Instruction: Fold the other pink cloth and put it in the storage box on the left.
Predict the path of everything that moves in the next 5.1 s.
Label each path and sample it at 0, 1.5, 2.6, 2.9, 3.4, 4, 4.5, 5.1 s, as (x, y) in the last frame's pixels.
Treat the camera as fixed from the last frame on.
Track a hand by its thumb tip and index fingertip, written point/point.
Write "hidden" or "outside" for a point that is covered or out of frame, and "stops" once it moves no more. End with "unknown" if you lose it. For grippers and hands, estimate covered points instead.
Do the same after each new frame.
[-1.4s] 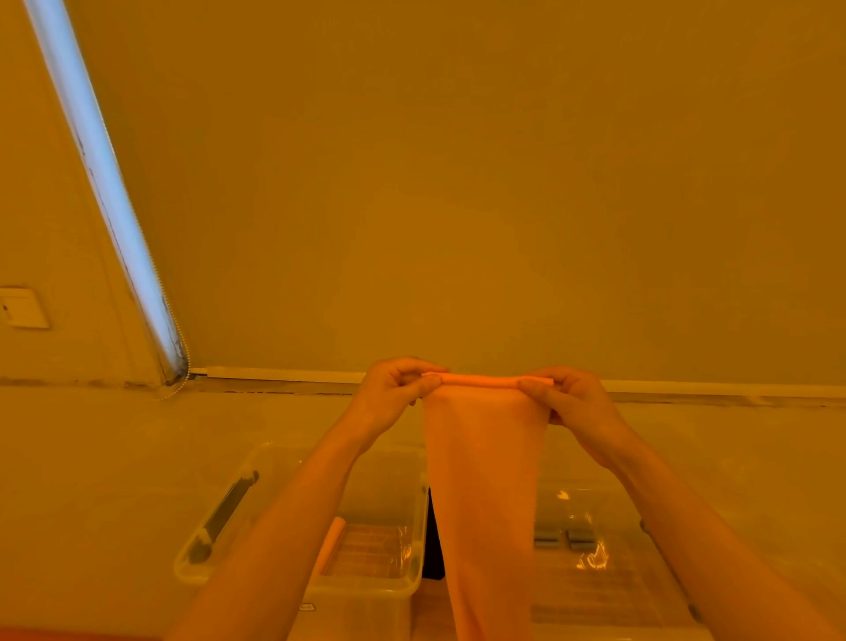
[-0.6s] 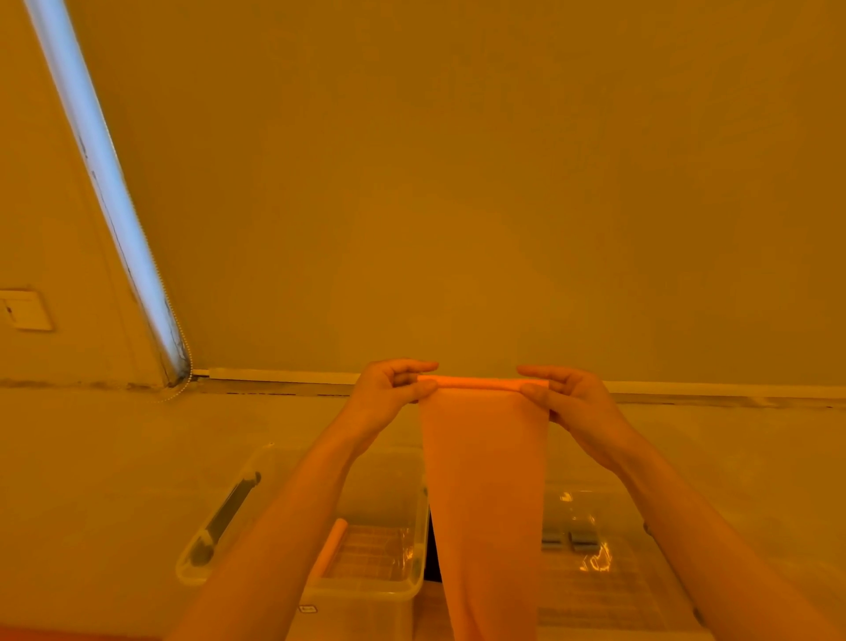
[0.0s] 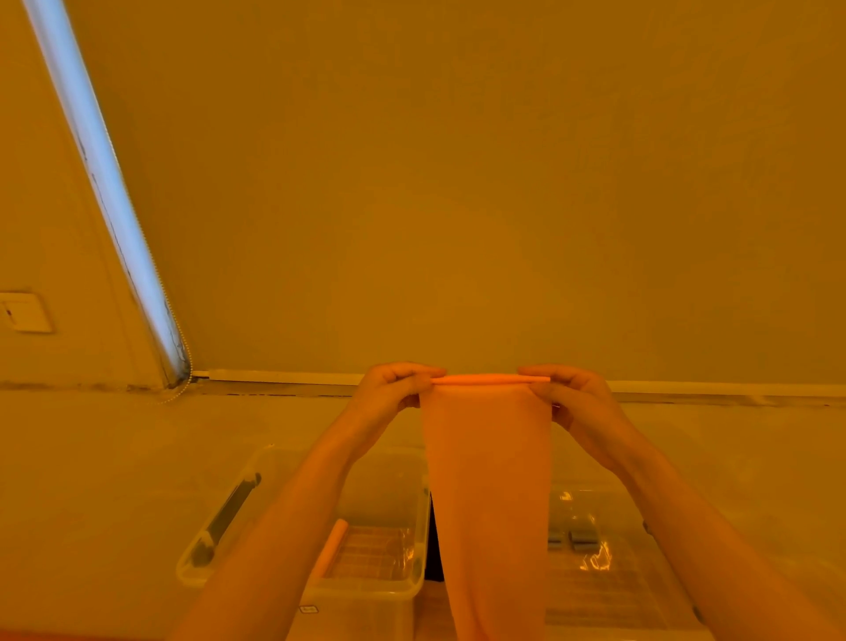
pink cloth: (489, 489) (488, 493) (499, 497) (502, 499) (509, 503) (507, 509) stops
left hand: (431, 381)/(444, 371) (435, 386)/(440, 383) (438, 390)/(448, 377) (446, 389)/(451, 369) (448, 385)/(460, 374) (449, 399)/(454, 387) (449, 396)/(464, 381) (449, 388)/(456, 390)
right hand: (529, 383)/(518, 371) (524, 387)/(517, 382) (539, 396)/(524, 379) (538, 392)/(530, 376) (545, 391)/(534, 380) (545, 401)/(534, 387) (544, 400)/(536, 396) (544, 398)/(531, 394)

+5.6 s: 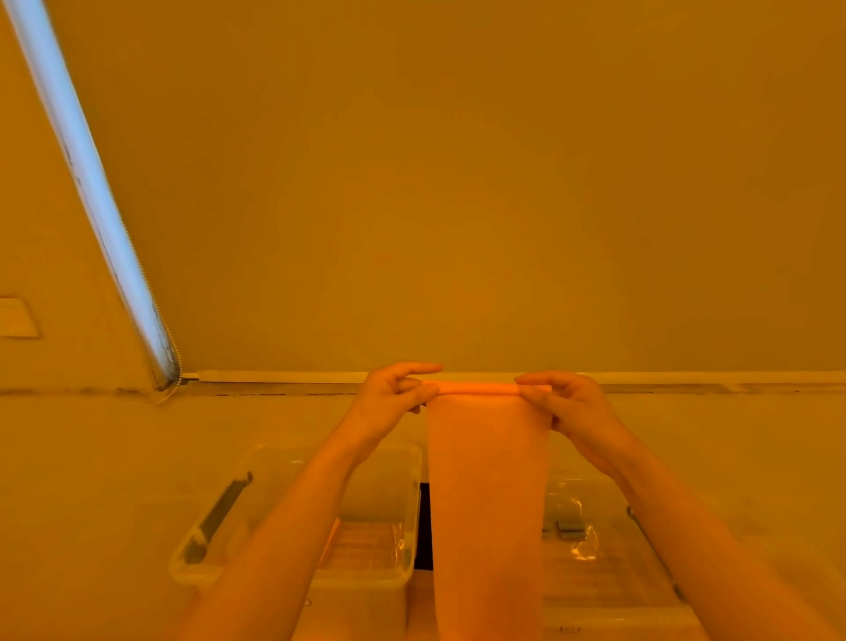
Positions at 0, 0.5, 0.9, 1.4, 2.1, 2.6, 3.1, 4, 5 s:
pink cloth: (488, 494) (489, 491) (485, 492) (483, 491) (474, 484) (478, 490) (469, 495) (470, 496) (477, 504)
left hand: (438, 385)/(444, 367) (434, 382)/(445, 376) (437, 386)/(441, 365) (428, 381)/(443, 371) (424, 379)/(434, 368) (424, 389)/(433, 381) (425, 383)/(435, 372) (425, 384)/(433, 379) (428, 393)/(438, 381)
right hand: (523, 389)/(515, 376) (522, 387)/(511, 375) (523, 391)/(515, 374) (523, 382)/(508, 380) (510, 382)/(500, 369) (505, 386)/(499, 377) (513, 393)/(502, 377) (512, 395)/(502, 385) (520, 399)/(507, 382)

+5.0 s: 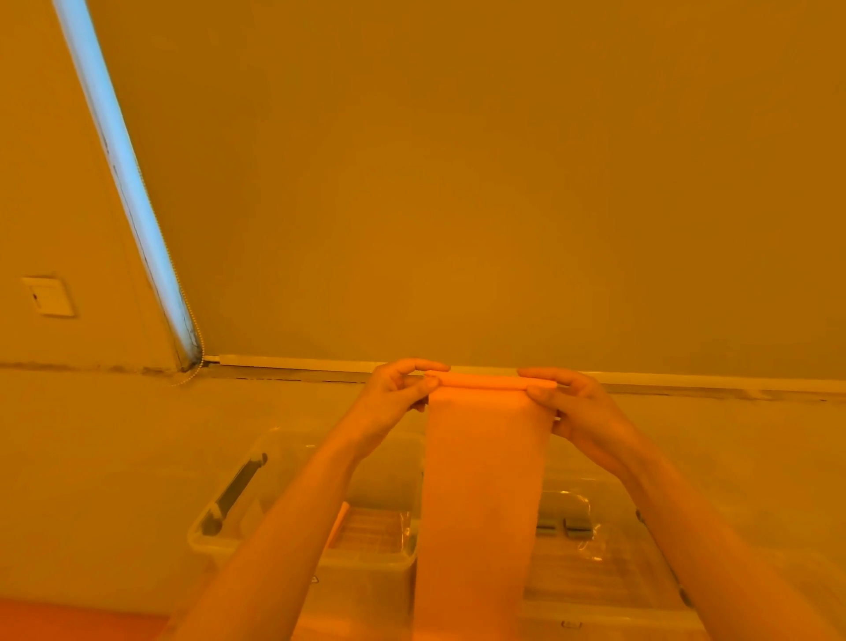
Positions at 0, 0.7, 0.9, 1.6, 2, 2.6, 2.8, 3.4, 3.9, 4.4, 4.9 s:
pink cloth: (481, 492) (475, 493) (477, 491) (486, 492) (467, 493) (475, 491) (466, 491) (469, 487) stops
right hand: (528, 392)/(517, 374) (519, 395)/(515, 393) (521, 400)/(514, 384) (524, 389)/(513, 381) (520, 391)/(512, 372) (526, 402)/(514, 382) (525, 392)/(515, 377) (521, 393)/(509, 379) (519, 391)/(507, 387) (521, 382)/(508, 376) (520, 390)/(508, 386)

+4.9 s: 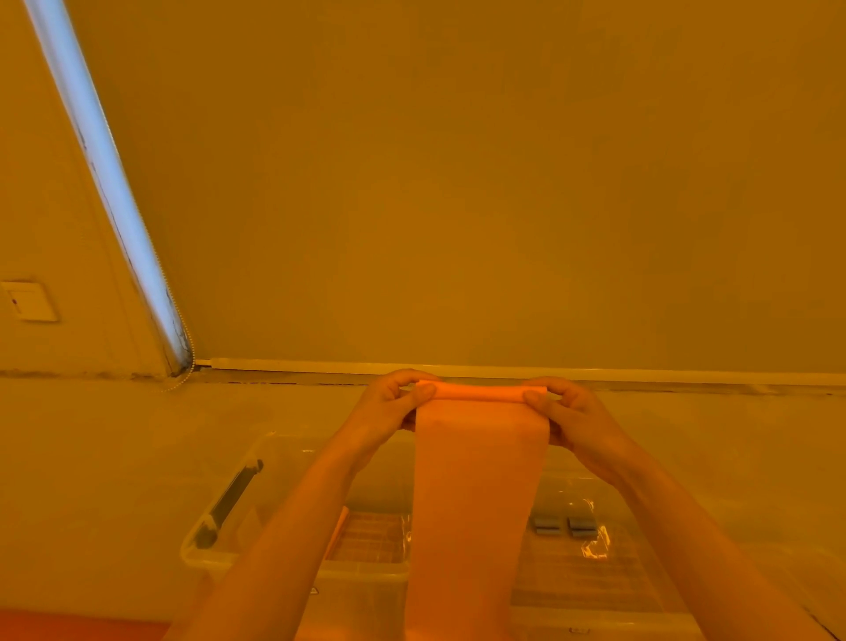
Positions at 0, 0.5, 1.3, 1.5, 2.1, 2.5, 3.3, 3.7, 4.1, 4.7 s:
pink cloth: (475, 494) (475, 494) (470, 491) (474, 491) (461, 492) (467, 491) (465, 491) (468, 493) (461, 493) (515, 508)
left hand: (434, 386)/(444, 382) (435, 388)/(438, 371) (432, 379)/(440, 372) (432, 384)/(437, 367) (433, 387)/(439, 373) (432, 390)/(440, 376) (431, 386)/(438, 380) (428, 384)/(434, 369) (434, 385)/(441, 378) (474, 361)/(478, 341)
right hand: (525, 394)/(513, 390) (526, 393)/(515, 377) (523, 394)/(510, 382) (523, 397)/(510, 383) (519, 394)/(507, 386) (520, 393)/(508, 380) (515, 393)/(505, 391) (514, 391)/(503, 385) (521, 392)/(512, 386) (571, 366)/(565, 347)

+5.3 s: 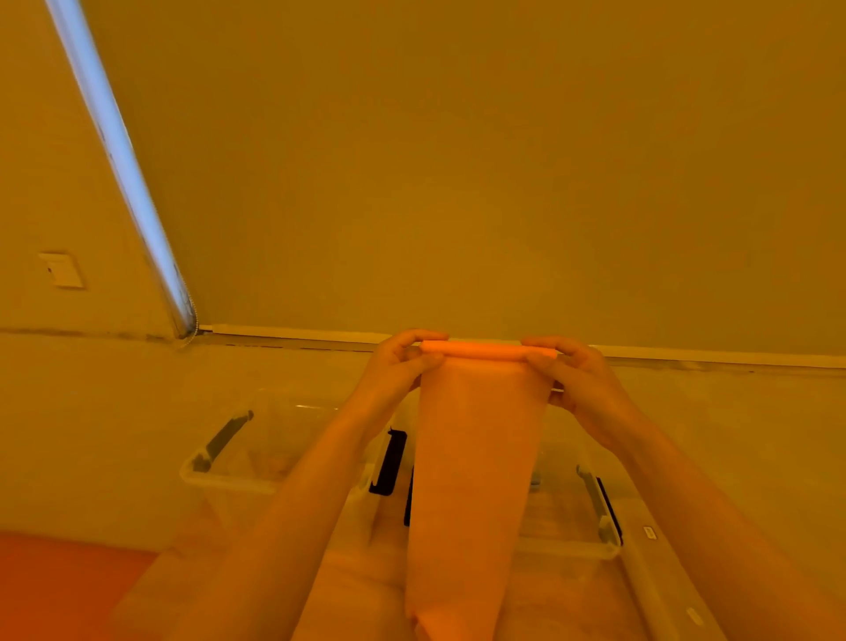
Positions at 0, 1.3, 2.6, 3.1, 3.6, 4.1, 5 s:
pink cloth: (473, 473) (494, 468) (498, 467) (500, 461) (496, 449) (489, 438) (475, 482)
left hand: (444, 352)/(450, 336) (455, 361)/(460, 354) (450, 352)/(460, 348) (453, 354)/(460, 344) (449, 347)/(458, 338) (448, 328)/(458, 325) (430, 369)/(438, 369)
right hand: (528, 354)/(520, 342) (536, 365)/(524, 362) (537, 360)/(525, 354) (535, 367)/(525, 355) (537, 356)/(524, 347) (535, 345)/(528, 332) (510, 385)/(506, 379)

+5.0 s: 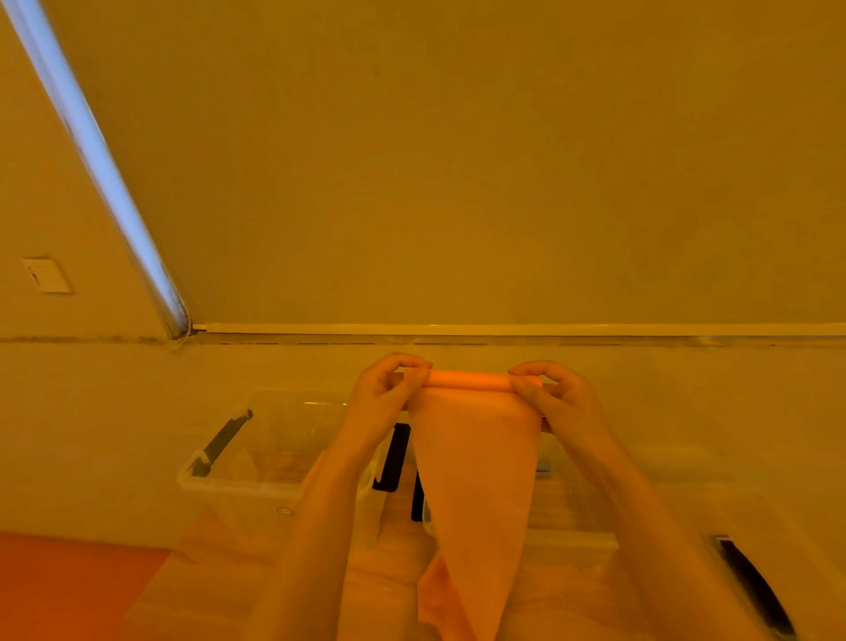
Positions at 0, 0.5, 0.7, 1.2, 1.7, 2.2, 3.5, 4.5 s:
pink cloth: (477, 484) (459, 506) (444, 511) (448, 516) stops
left hand: (424, 363)/(433, 362) (408, 412)/(416, 402) (407, 424)/(414, 410) (416, 435)/(427, 437) (418, 432)/(428, 432) (414, 440)/(421, 427) (411, 443)/(420, 443) (413, 443)/(422, 441)
right hand: (512, 376)/(508, 370) (493, 428)/(491, 413) (494, 441)/(488, 429) (500, 462)/(490, 450) (496, 452)/(491, 447) (493, 467)/(488, 447) (489, 468)/(483, 459) (493, 467)/(488, 457)

